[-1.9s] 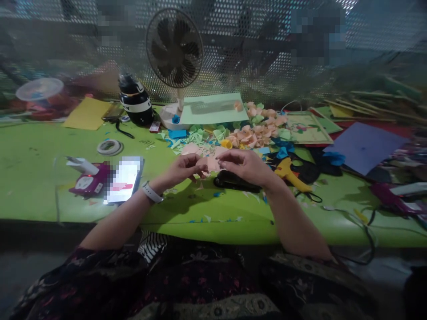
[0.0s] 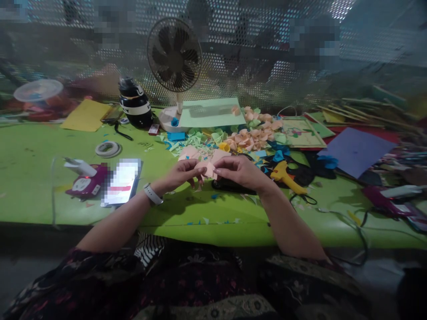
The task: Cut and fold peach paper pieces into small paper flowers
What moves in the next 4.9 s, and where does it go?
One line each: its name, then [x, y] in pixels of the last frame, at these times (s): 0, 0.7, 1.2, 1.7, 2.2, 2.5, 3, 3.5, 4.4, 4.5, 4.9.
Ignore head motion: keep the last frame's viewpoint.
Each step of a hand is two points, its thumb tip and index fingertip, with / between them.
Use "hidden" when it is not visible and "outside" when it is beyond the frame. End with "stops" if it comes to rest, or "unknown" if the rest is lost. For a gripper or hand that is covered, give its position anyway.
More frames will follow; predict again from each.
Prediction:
left hand: [208, 170]/[204, 175] [209, 172]/[205, 175] [209, 172]/[204, 175] [204, 169]/[204, 172] [204, 169]/[202, 173] [208, 169]/[203, 173] [207, 169]/[206, 174] [209, 171]/[205, 178] [209, 178]/[209, 179] [210, 184]/[210, 180] [211, 187]/[209, 183]
right hand: [214, 173]/[211, 172] [213, 176]/[211, 173] [210, 176]/[210, 175] [207, 173]/[211, 179] [209, 169]/[211, 177] [211, 170]/[211, 174] [210, 177]/[208, 175] [208, 178]/[209, 174] [212, 176]/[206, 163] [213, 177]/[207, 163] [211, 180]/[203, 167]

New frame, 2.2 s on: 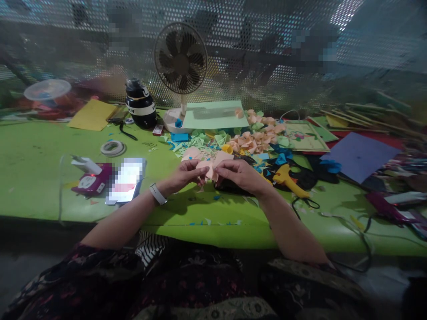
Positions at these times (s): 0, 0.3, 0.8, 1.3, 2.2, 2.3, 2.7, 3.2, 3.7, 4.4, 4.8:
folded peach paper flower: [211, 172] [211, 171] [212, 173] [212, 174] [212, 174] [212, 174] [210, 176] [208, 180] [209, 174] [210, 165] [211, 164]
left hand: [208, 170]/[205, 173] [212, 170]/[207, 174] [211, 170]/[209, 175] [213, 172]/[208, 179] [213, 179]/[212, 180] [214, 185]/[213, 181] [214, 188]/[212, 184] [212, 189]/[208, 188] [210, 178]/[206, 181] [208, 169]/[207, 158] [206, 166]/[204, 158]
right hand: [213, 170]/[214, 178] [215, 172]/[215, 175] [213, 178]/[211, 176] [211, 179]/[212, 175] [215, 177]/[210, 164] [216, 178]/[210, 164] [214, 181]/[207, 168] [211, 185]/[203, 168] [214, 170]/[203, 162] [214, 170]/[206, 150] [215, 167]/[212, 148]

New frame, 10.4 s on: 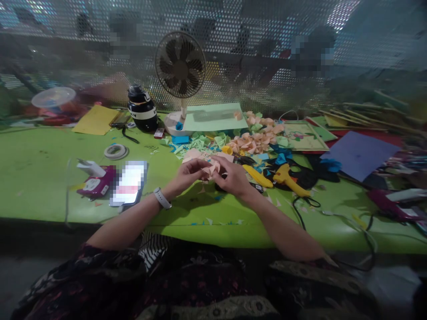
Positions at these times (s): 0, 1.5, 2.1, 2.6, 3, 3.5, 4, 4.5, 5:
folded peach paper flower: [212, 169] [210, 165] [206, 164] [202, 165] [205, 165] stops
left hand: [210, 172]/[209, 166] [205, 166]/[205, 162] [207, 169]/[206, 156] [204, 165]/[201, 154] [207, 168]/[204, 158] [205, 168]/[206, 163] [206, 172]/[210, 163] [200, 160]/[202, 156] [201, 160]/[203, 158]
right hand: [214, 171]/[209, 157] [214, 166]/[209, 163] [214, 168]/[205, 164] [207, 175]/[200, 164] [212, 172]/[203, 165] [213, 169]/[206, 164] [214, 167]/[208, 165] stops

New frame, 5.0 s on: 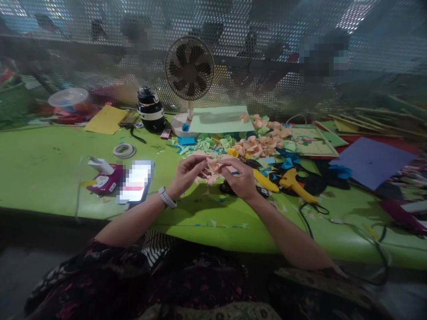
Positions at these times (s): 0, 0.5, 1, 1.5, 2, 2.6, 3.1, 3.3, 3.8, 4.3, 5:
right hand: [223, 167]/[216, 165] [222, 167]/[216, 165] [223, 167]/[217, 165] [219, 170]/[212, 166] [220, 169]/[212, 167] [224, 167]/[219, 160] [226, 161]/[222, 159] stops

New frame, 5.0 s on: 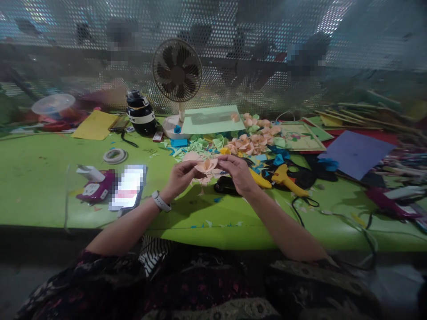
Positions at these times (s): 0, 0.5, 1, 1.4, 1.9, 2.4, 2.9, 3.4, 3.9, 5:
left hand: [204, 167]/[204, 165] [201, 170]/[206, 165] [199, 171]/[206, 166] [201, 173]/[207, 167] [203, 174]/[208, 169] [204, 186]/[205, 160] [203, 169]/[208, 158] [206, 175]/[207, 156] [204, 168]/[204, 162] [203, 166]/[202, 163]
right hand: [217, 161]/[215, 161] [213, 169]/[208, 162] [211, 170]/[205, 167] [212, 171]/[204, 168] [210, 171]/[205, 170] [201, 191]/[197, 160] [212, 169]/[205, 160] [215, 168]/[205, 163] [209, 170]/[206, 164] [211, 168]/[210, 163]

